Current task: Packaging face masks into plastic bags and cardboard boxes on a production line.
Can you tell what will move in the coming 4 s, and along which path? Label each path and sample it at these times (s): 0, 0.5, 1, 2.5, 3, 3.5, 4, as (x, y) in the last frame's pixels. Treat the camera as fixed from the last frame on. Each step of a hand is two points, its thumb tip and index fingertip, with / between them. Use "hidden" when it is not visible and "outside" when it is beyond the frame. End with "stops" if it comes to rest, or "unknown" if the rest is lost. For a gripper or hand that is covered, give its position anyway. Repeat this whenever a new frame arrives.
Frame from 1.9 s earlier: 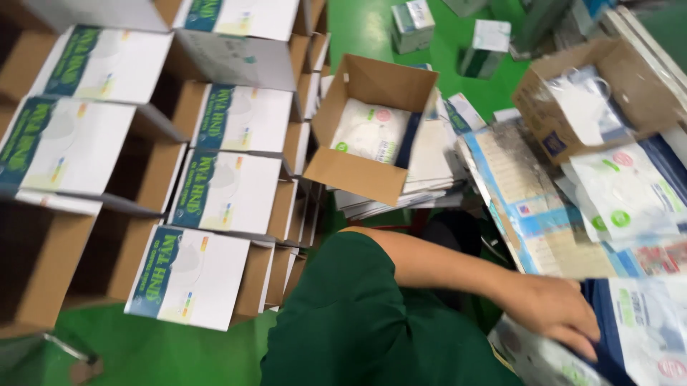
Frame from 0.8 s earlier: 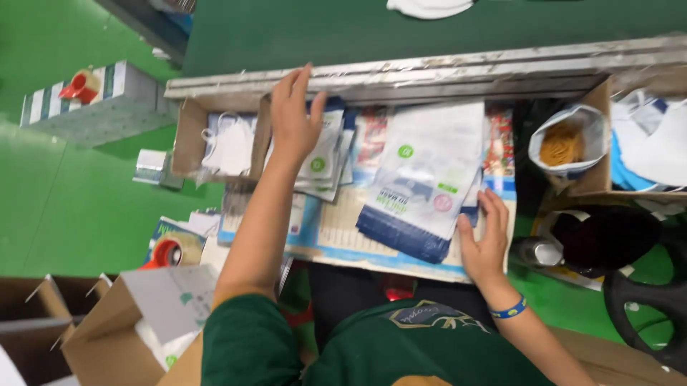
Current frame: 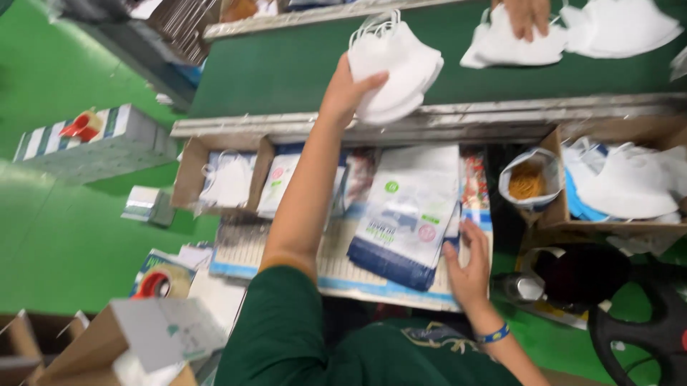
bunch of white face masks: (394, 70) (313, 287) (288, 280) (383, 334) (375, 316) (343, 280) (358, 279)
white and navy mask pouch: (408, 214) (408, 214) (408, 214) (396, 218) (403, 221) (391, 238) (397, 238)
left hand: (385, 84)/(367, 56) (302, 295)/(278, 258) (293, 276)/(282, 252) (376, 337)/(377, 315) (355, 326)/(364, 292) (342, 275)/(342, 262) (359, 277)/(359, 265)
right hand: (445, 245)/(461, 225) (329, 293)/(324, 269) (295, 291)/(297, 262) (380, 273)/(371, 252) (378, 250)/(368, 246) (347, 276)/(346, 260) (358, 297)/(350, 269)

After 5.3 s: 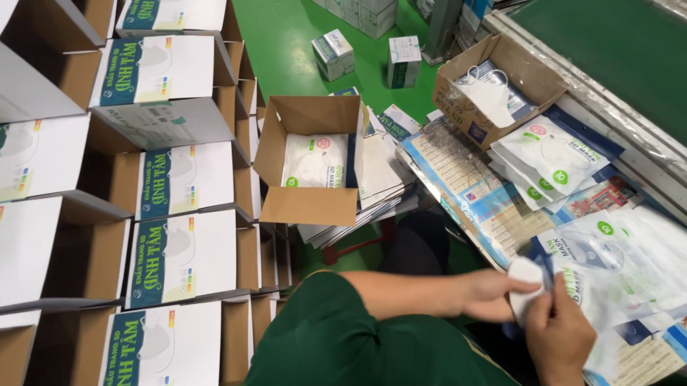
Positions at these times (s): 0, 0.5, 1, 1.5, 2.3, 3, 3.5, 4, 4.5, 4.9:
white and navy mask pouch: (601, 292) (532, 368) (544, 320) (544, 170) hidden hidden hidden hidden hidden hidden
stack of filled mask pouches: (551, 163) (551, 163) (551, 163) (531, 174) (518, 197) (338, 191) (308, 161) (334, 173) (321, 175) hidden
white printed cardboard box: (311, 159) (311, 159) (311, 159) (311, 159) (311, 159) (311, 159) (338, 191) (333, 177) (352, 176) (349, 185)
left hand: (536, 286)/(549, 284) (501, 369)/(498, 371) (538, 288)/(537, 284) (563, 161)/(569, 127) (483, 224)/(493, 146) (347, 241)/(345, 199) (276, 172)/(287, 137) (344, 184)/(341, 150) (360, 173)/(352, 160) (380, 257)/(363, 210)
right hand: (536, 295)/(549, 276) (519, 349)/(521, 319) (563, 301)/(572, 296) (602, 149)/(624, 155) (521, 239)/(543, 190) (453, 240)/(445, 176) (367, 180)/(367, 150) (381, 180)/(375, 151) (365, 201)/(363, 193) (373, 191)/(368, 193)

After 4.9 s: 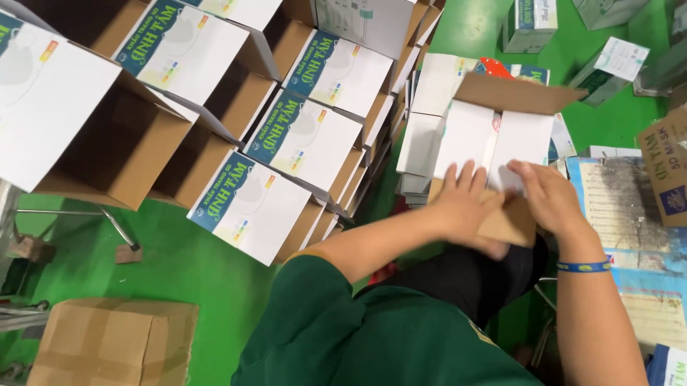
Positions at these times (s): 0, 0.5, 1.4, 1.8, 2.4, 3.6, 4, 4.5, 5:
white printed cardboard box: (497, 150) (501, 155) (471, 144) (482, 144) (486, 158) (478, 148) (478, 148) (462, 156) (456, 146)
orange tape dispenser: (494, 69) (494, 69) (494, 69) (497, 85) (561, 104) (529, 151) (517, 150) (500, 155) (573, 179)
left hand: (484, 232)/(495, 181) (482, 180)/(480, 110) (442, 134)/(448, 114) (455, 133)/(459, 112) (453, 144)/(461, 124) (428, 94)/(428, 109) (420, 108)/(420, 122) (412, 124)/(396, 97) (415, 126)/(411, 97)
right hand: (526, 168)/(512, 168) (556, 143)/(601, 102) (512, 112)/(518, 101) (486, 106)/(493, 100) (581, 93)/(564, 99) (541, 153)/(556, 160) (520, 150)/(547, 158) (495, 147)/(531, 157) (585, 184)/(612, 190)

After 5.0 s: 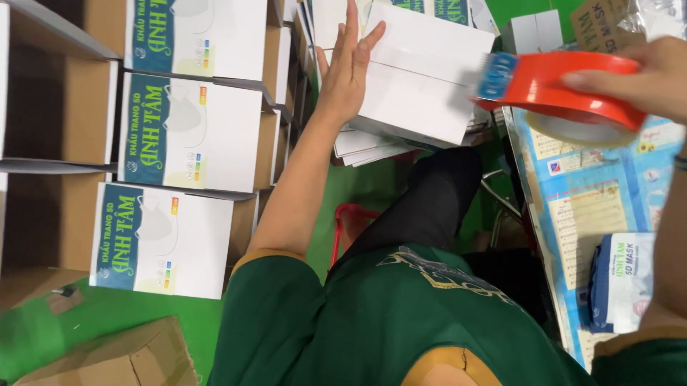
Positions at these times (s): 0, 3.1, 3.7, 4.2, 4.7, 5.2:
orange tape dispenser: (560, 93) outside stops
white printed cardboard box: hidden (23, 53) (446, 100) (429, 7) (443, 36) (443, 36)
left hand: (362, 49)/(350, 5) (174, 74)/(110, 22) (435, 207)/(455, 148) (439, 99)/(435, 71) (645, 138)/outside outside
right hand: (570, 90)/(597, 89) (624, 163)/(629, 146) (466, 54)/outside (651, 188)/(685, 155) outside outside

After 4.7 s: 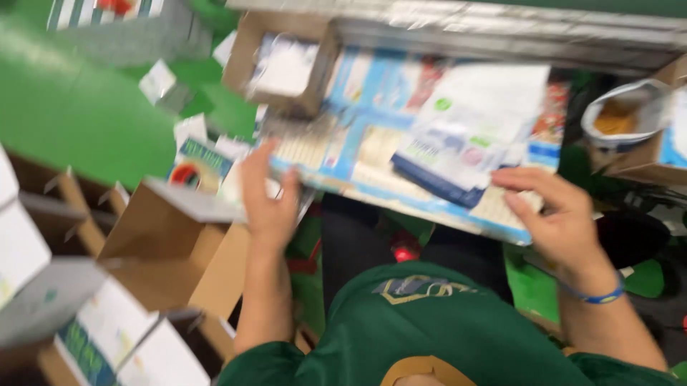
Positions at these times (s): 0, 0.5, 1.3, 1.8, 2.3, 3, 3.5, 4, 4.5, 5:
bunch of white face masks: hidden outside (397, 152) (367, 179) (333, 214) (428, 261) (433, 264) (431, 264) (402, 222) (379, 185)
white and navy mask pouch: (472, 131) (472, 131) (472, 131) (472, 131) (472, 131) (457, 159) (457, 155) (439, 154) (460, 149) (439, 170)
left hand: (292, 171)/(273, 143) outside (366, 176)/(332, 105) (354, 177)/(348, 154) (349, 183)/(345, 166) (417, 259)/(422, 248) (419, 254)/(420, 253) (415, 259)/(422, 254) (391, 212)/(409, 194) (389, 182)/(394, 175)
right hand: (508, 197)/(501, 181) (583, 215)/(570, 203) (394, 165)/(392, 145) (374, 177)/(366, 154) (439, 188)/(435, 181) (451, 209)/(452, 201) (451, 204)/(453, 195) (445, 180)/(446, 164) (436, 189)/(421, 180) (390, 200)/(391, 165)

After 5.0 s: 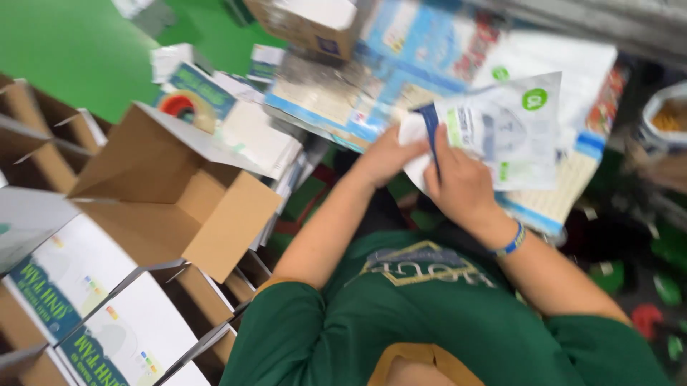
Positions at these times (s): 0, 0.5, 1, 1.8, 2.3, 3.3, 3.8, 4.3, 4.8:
white and navy mask pouch: (494, 134) (454, 206) (476, 213) (457, 128) (430, 60) (427, 23) stops
left hand: (427, 142)/(431, 137) (435, 227)/(441, 224) (464, 191)/(476, 146) (459, 72)/(468, 73) (440, 83)/(428, 48) (444, 121)/(449, 114) (448, 120)/(451, 114) (446, 119)/(448, 112) outside
right hand: (433, 161)/(442, 123) (425, 233)/(404, 196) (474, 191)/(470, 181) (581, 149)/(575, 136) (547, 200)/(544, 187) (517, 162)/(569, 141) (513, 157)/(559, 135) (529, 149)/(581, 123) outside

